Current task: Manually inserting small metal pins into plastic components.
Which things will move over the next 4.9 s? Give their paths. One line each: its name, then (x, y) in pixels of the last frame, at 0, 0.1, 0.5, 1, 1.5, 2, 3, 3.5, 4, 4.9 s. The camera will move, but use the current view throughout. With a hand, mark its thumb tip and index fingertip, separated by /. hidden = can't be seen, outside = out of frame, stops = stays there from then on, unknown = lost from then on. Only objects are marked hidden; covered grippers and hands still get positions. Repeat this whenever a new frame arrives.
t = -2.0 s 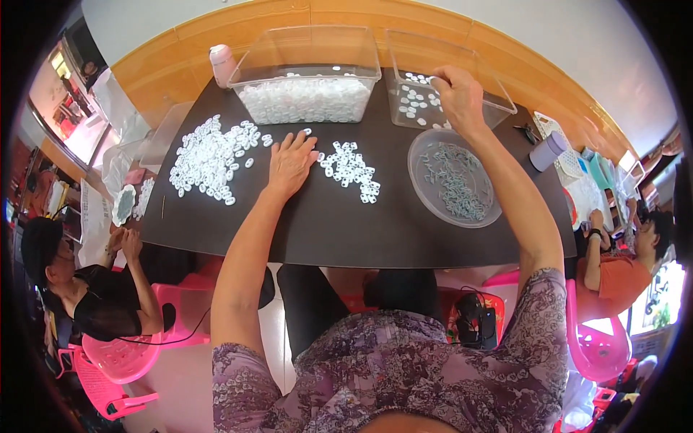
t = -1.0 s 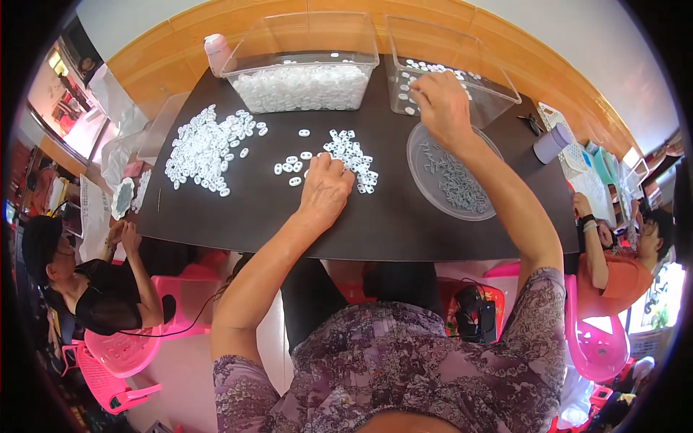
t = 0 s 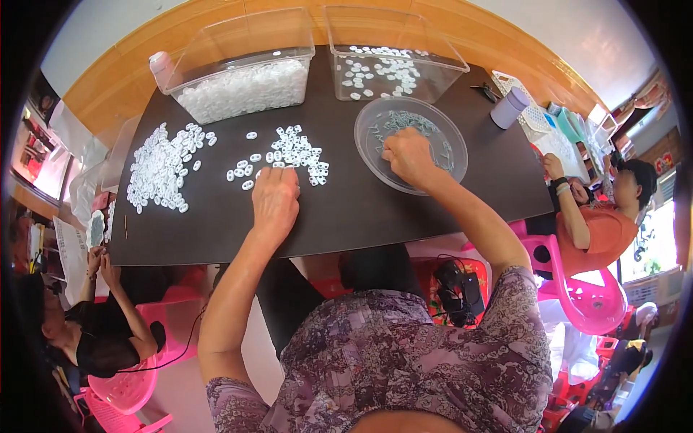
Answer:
white plastic component: hidden (295, 194) (294, 217) (302, 230) (303, 230) (303, 239) (295, 242) (291, 238) (287, 232) (283, 221)
small metal pin: hidden hidden hidden hidden (322, 215) (308, 236) (299, 240) hidden hidden (288, 218)
left hand: (292, 189)/(293, 185) (292, 197)/(292, 191) (298, 221)/(292, 218) (303, 230)/(301, 229) (301, 229)/(303, 229) (303, 239)/(303, 235) (297, 245)/(296, 240) (292, 242)/(293, 237) (287, 235)/(288, 230) (282, 223)/(281, 218)
right hand: (387, 153)/(388, 150) (387, 154)/(387, 151) (391, 157)/(391, 156) (382, 153)/(385, 152) (331, 216)/(329, 207) (314, 237)/(314, 227) (302, 240)/(304, 234) (301, 237)/(302, 233) (298, 230)/(299, 227) (282, 166)/(282, 160)

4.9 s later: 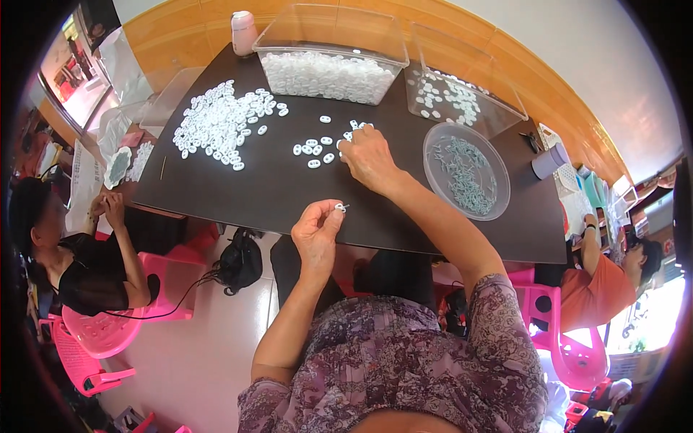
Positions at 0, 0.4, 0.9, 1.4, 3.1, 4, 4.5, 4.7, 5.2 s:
white plastic component: (340, 208) (337, 208) (339, 207) (339, 206) (348, 219) (351, 221) (357, 222) stops
white oval two-hole plastic piece: hidden hidden hidden (343, 166) (352, 210) (352, 216) stops
left hand: (340, 209)/(338, 205) (337, 210)/(337, 206) (339, 208)/(339, 205) (338, 209)/(338, 204) (349, 222)/(350, 213) stops
right hand: (346, 157)/(350, 151) (342, 163)/(342, 157) (354, 157)/(347, 152) (350, 169)/(348, 164) (359, 209)/(355, 205) (359, 218)/(356, 211) (361, 227)/(359, 211) stops

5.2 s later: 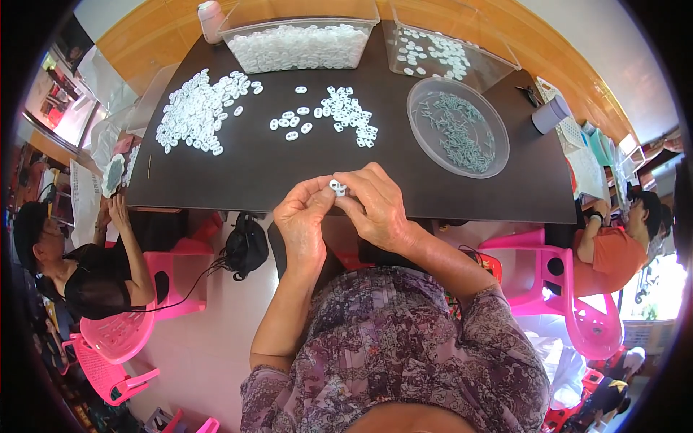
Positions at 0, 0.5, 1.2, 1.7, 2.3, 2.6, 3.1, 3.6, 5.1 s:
white plastic component: (339, 193) (340, 197) (337, 204) (335, 205) (333, 209) (331, 209) (331, 209) (326, 213) (429, 109)
white oval two-hole plastic piece: (337, 186) (337, 191) (334, 198) (334, 199) (332, 205) (330, 204) (331, 204) (325, 209) (428, 106)
left hand: (328, 188)/(331, 179) (330, 194)/(330, 183) (328, 201)/(325, 185) (327, 203)/(326, 189) (325, 207)/(325, 198) (320, 206)/(322, 197) (322, 210)/(324, 197) (316, 214)/(318, 201) (261, 255)/(260, 249)
right hand: (343, 196)/(342, 177) (341, 204)/(342, 184) (337, 210)/(339, 189) (335, 214)/(338, 194) (334, 214)/(333, 196) (333, 216)/(331, 196) (334, 217)/(335, 198) (328, 217)/(332, 200) (434, 113)/(436, 104)

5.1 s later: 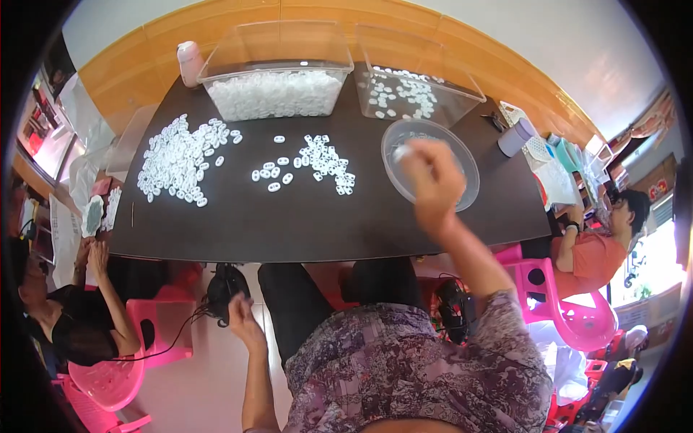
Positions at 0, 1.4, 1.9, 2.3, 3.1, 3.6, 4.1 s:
left hand: (248, 303)/(245, 297) (289, 337)/(295, 337) (286, 334)/(291, 333) (275, 335)/(280, 334) (268, 253)/(267, 247) (310, 178)/(304, 173) (337, 209)/(335, 209)
right hand: (406, 157)/(408, 148) (421, 168)/(420, 162) (420, 163)/(418, 156) (391, 155)/(387, 151) (400, 158)/(400, 154) (419, 187)/(416, 183) (371, 213)/(369, 206)

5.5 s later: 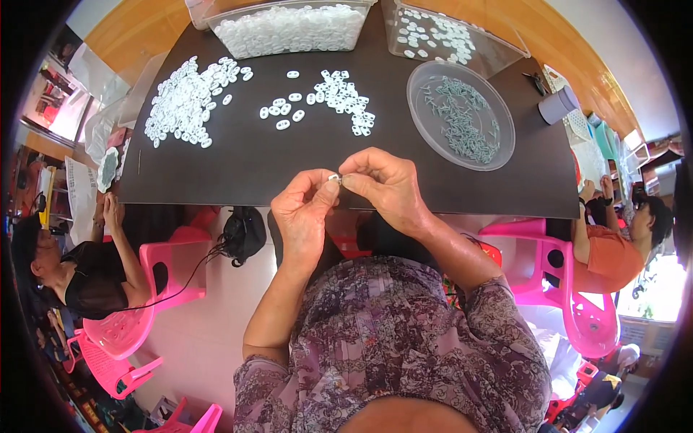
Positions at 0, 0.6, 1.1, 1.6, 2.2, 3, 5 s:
white plastic component: (334, 178) (325, 180) (318, 184) (299, 171) (298, 172) (311, 176) (319, 181)
small metal pin: (341, 179) (333, 180) (318, 173) (305, 167) (305, 168) (318, 175) hidden
white oval two-hole plastic piece: (298, 116) (298, 116) (298, 116) (298, 116) (315, 137) (325, 169) (321, 175)
left hand: (336, 180)/(336, 179) (324, 182)/(328, 182) (320, 185)/(321, 181) (298, 172)/(298, 168) (298, 172)/(299, 169) (310, 175)/(312, 172) (321, 182)/(318, 170)
right hand: (346, 180)/(344, 172) (338, 181)/(337, 176) (329, 181)/(331, 182) (316, 118)/(308, 111) (323, 138)/(315, 135) (327, 173)/(322, 167) (332, 172)/(326, 168)

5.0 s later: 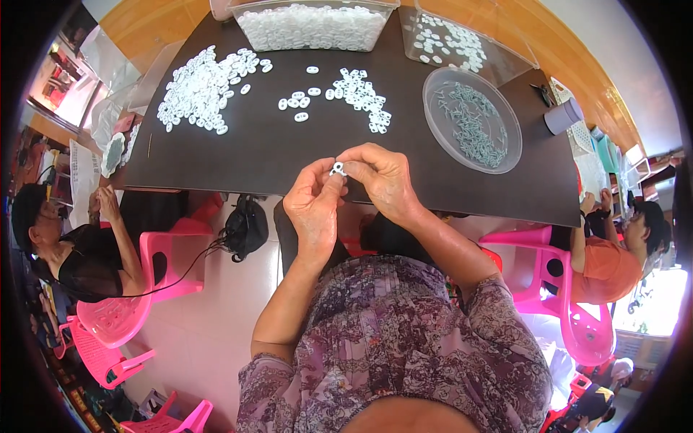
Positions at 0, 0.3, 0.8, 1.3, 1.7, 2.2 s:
white plastic component: (336, 173) (341, 174) (343, 176) (348, 177) (352, 181) (357, 186)
white oval two-hole plastic piece: (338, 167) (340, 168) (341, 168) (349, 172) (354, 175) (359, 181)
left hand: (338, 174)/(335, 162) (335, 171)/(335, 162) (331, 168)/(333, 163) (337, 173)/(339, 164) (343, 177)/(343, 163) (349, 187)/(347, 169)
right hand: (348, 165)/(343, 161) (350, 169)/(344, 164) (347, 185)/(344, 166) (355, 181)/(352, 163) (356, 186)/(357, 166) (357, 193)/(363, 170)

